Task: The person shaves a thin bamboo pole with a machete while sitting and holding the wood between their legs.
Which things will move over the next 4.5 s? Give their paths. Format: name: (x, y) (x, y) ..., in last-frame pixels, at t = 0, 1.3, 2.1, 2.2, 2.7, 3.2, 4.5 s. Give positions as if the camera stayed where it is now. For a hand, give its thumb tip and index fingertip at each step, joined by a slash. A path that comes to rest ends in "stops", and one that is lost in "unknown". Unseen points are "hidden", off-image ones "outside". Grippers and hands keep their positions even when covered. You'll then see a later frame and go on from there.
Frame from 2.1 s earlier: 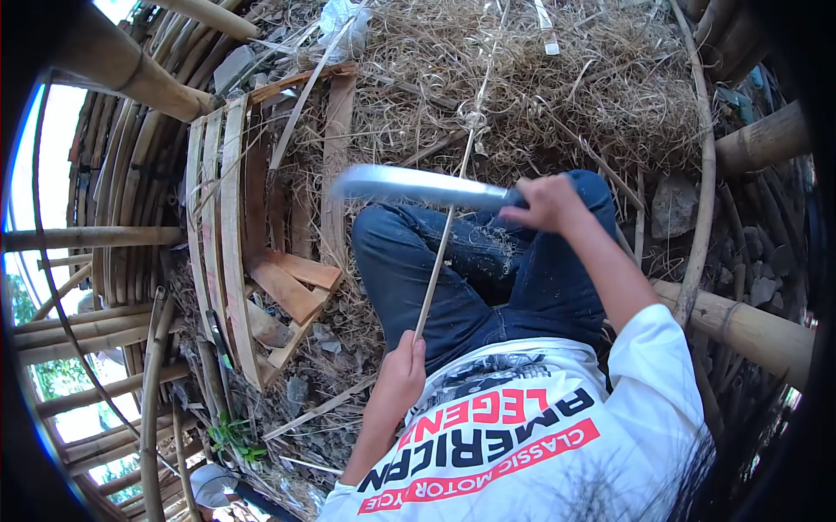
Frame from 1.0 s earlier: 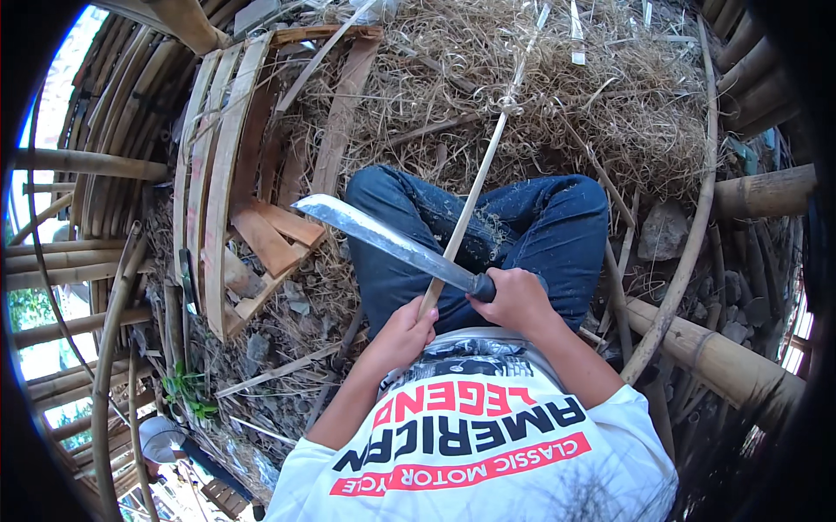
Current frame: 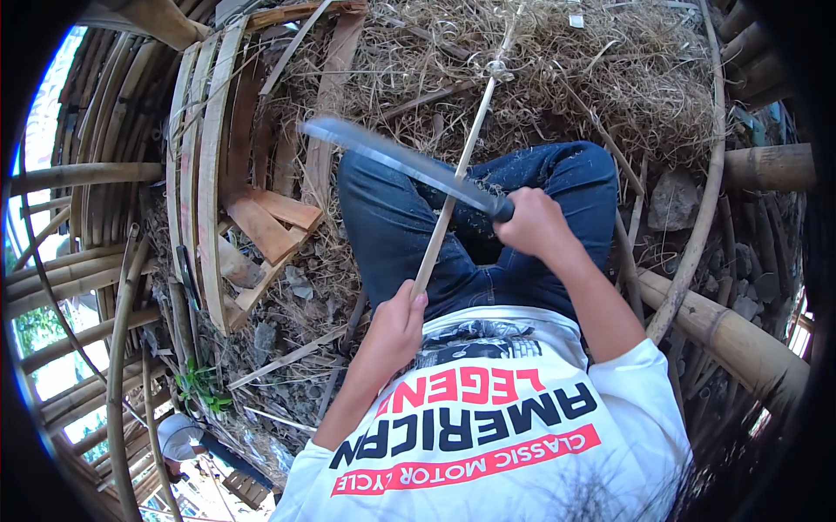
machete with black handle: (421, 167) (399, 174) (433, 119) (407, 154) (416, 126) (451, 101) (484, 133)
left hand: (423, 291)/(421, 301) (422, 300)/(420, 310) (422, 310)/(420, 315) (415, 311)/(413, 317) (414, 313)/(410, 319) (411, 316)/(414, 326) (431, 292)/(435, 308)
right hand: (503, 218)/(511, 214) (489, 205)/(497, 200) (506, 171)/(514, 170) (496, 189)/(503, 186) (499, 178)/(506, 175) (515, 164)/(527, 159) (530, 210)/(546, 205)

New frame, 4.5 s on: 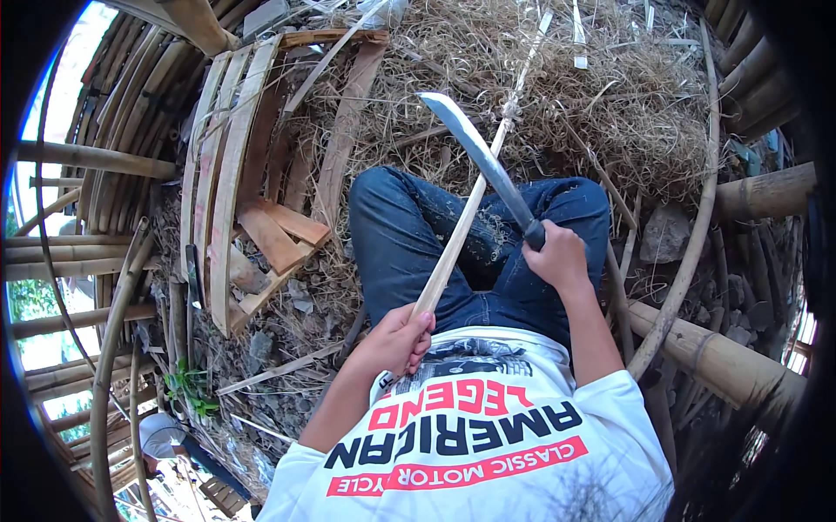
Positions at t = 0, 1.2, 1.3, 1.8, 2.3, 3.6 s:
machete with black handle: (489, 166) (471, 202) (476, 196) (484, 194) stops
thin pale bamboo strip: (482, 180) (465, 179) stops
left hand: (430, 309)/(433, 324) outside/(413, 496) outside outside/(470, 510) outside/(473, 502) outside/(457, 502)
right hand: (527, 239)/(542, 235) (492, 273)/(502, 266) (494, 267)/(503, 264) (495, 260)/(503, 257) (497, 255)/(502, 255) (492, 263)/(498, 264)

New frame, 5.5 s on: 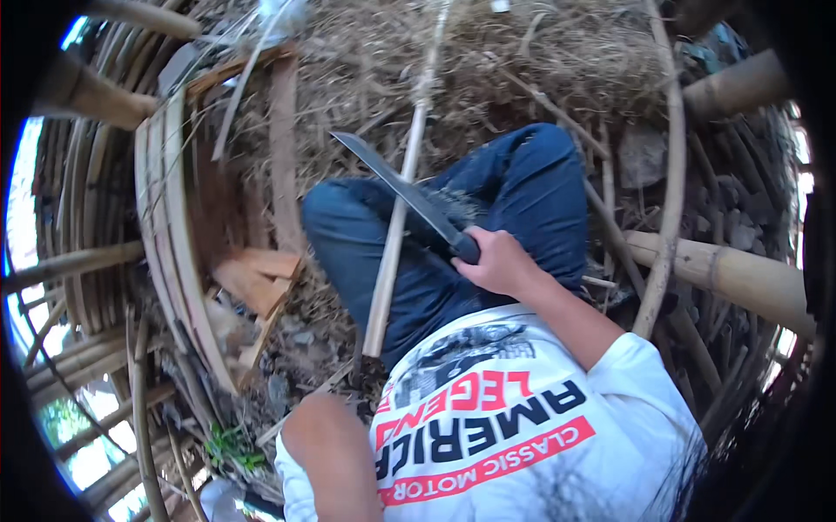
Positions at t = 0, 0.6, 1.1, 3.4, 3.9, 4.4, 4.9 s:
machete with black handle: (415, 200) (409, 208) (451, 150) (469, 175) (474, 157) stops
right hand: (459, 256)/(466, 241) (469, 251)/(470, 237) (500, 207)/(506, 196) (522, 232)/(527, 213) (524, 211)/(530, 199) stops

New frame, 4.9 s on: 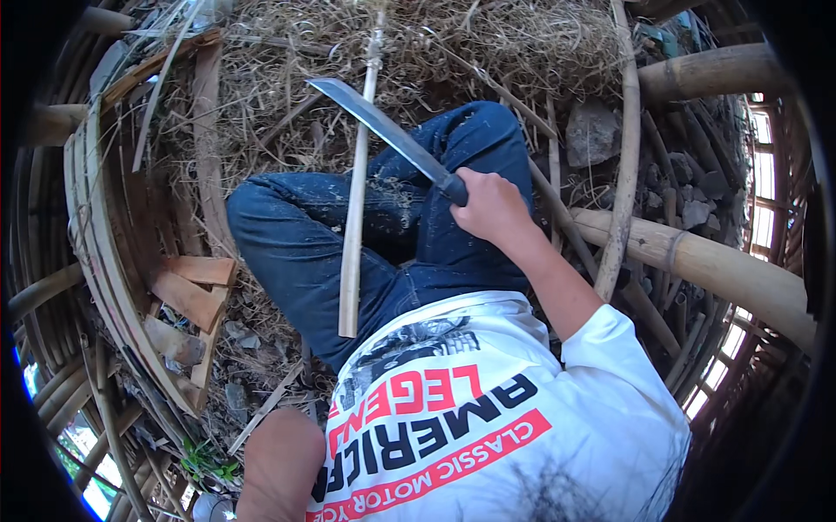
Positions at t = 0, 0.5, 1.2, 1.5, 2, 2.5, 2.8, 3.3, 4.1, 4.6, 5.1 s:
machete with black handle: (398, 140) (392, 149) (358, 173) (349, 210) (345, 175) (347, 146) (322, 213) (331, 123) (333, 66) (275, 293) (292, 239)
thin pale bamboo strip: (361, 150) (375, 140) (372, 121) (371, 126) (374, 141) (369, 144) (367, 143) (356, 143) (344, 138) (340, 138) (347, 142)
right hand: (457, 202)/(464, 186) (456, 204)/(459, 190) (437, 220)/(446, 209) (434, 246)/(441, 232) (428, 220)/(440, 212) (423, 201)/(431, 194) (418, 235)/(424, 226) (418, 155)/(427, 152) (401, 124)/(410, 118) (377, 300)/(389, 281) (370, 262)/(414, 250)

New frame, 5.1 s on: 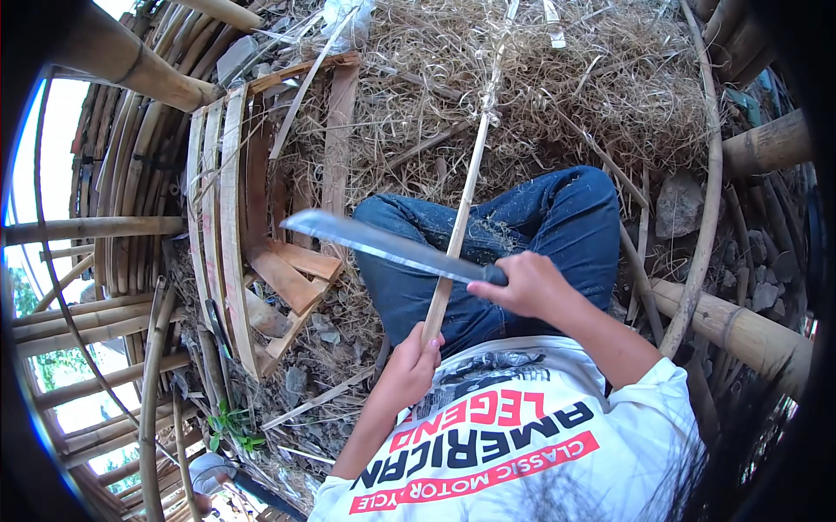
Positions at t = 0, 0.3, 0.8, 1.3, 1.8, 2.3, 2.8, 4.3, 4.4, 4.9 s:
machete with black handle: (408, 253) (410, 242) (467, 148) (411, 236) (453, 167) (420, 257) (442, 298) (458, 196) (452, 194) (484, 170)
thin pale bamboo strip: (470, 183) (466, 182) (466, 194) (467, 186) (468, 195) (480, 187) (492, 202) (474, 243) (465, 241) (466, 238)
left hand: (435, 337)/(439, 343) (430, 333)/(436, 340) (426, 361)/(430, 364) (429, 348)/(434, 352) (428, 357)/(432, 361) (443, 340)/(452, 350) (461, 350)/(472, 357) (446, 371)/(451, 379) (440, 368)/(446, 376) (432, 378)/(436, 386)
right hand: (471, 287)/(508, 288) (473, 270)/(515, 266) (502, 193)/(529, 215) (465, 281)/(500, 283) (496, 209)/(529, 225) (476, 312)/(507, 305) (500, 331)/(533, 311) (511, 228)/(553, 230) (504, 223)/(548, 220) (500, 198)/(536, 210)

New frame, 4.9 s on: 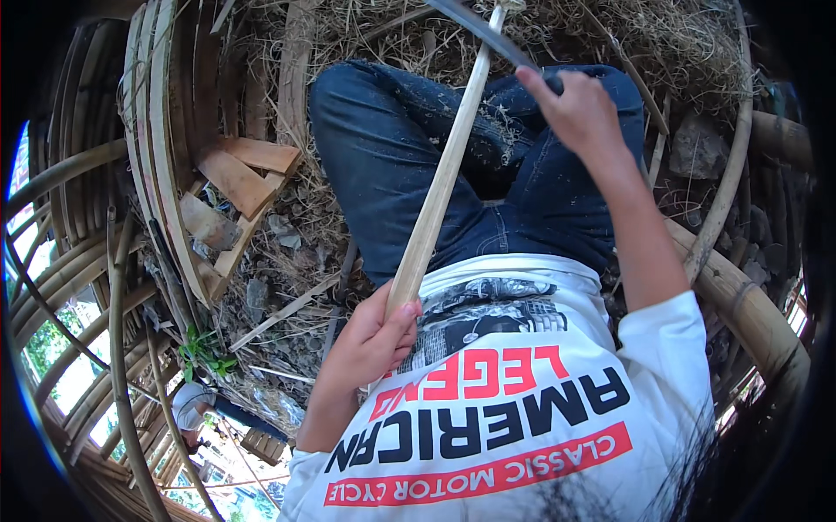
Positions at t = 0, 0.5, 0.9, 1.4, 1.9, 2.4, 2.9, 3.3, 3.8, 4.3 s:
machete with black handle: (494, 39) (407, 215) (433, 204) (426, 200) (429, 197) (455, 136) (489, 62) (427, 155) (453, 67) (463, 49)
thin pale bamboo strip: (466, 115) (481, 125) (482, 126) (481, 132) (479, 134) (485, 127) (483, 124) (477, 123) (472, 123) (480, 103)
left hand: (412, 300)/(418, 309) (412, 290)/(429, 316) (427, 287)/(436, 309) (430, 288)/(437, 310) (429, 291)/(434, 312) (429, 294)/(435, 317) (426, 291)/(432, 314) (424, 288)/(431, 307) (420, 295)/(426, 313) (417, 292)/(423, 311)
right hand: (514, 73)/(552, 99) (479, 254)/(538, 238) (505, 235)/(558, 217) (507, 231)/(558, 210) (510, 225)/(561, 204) (526, 193)/(575, 188) (544, 129)/(586, 132) (531, 177)/(536, 167) (560, 104)/(567, 93) (546, 113)/(554, 107)

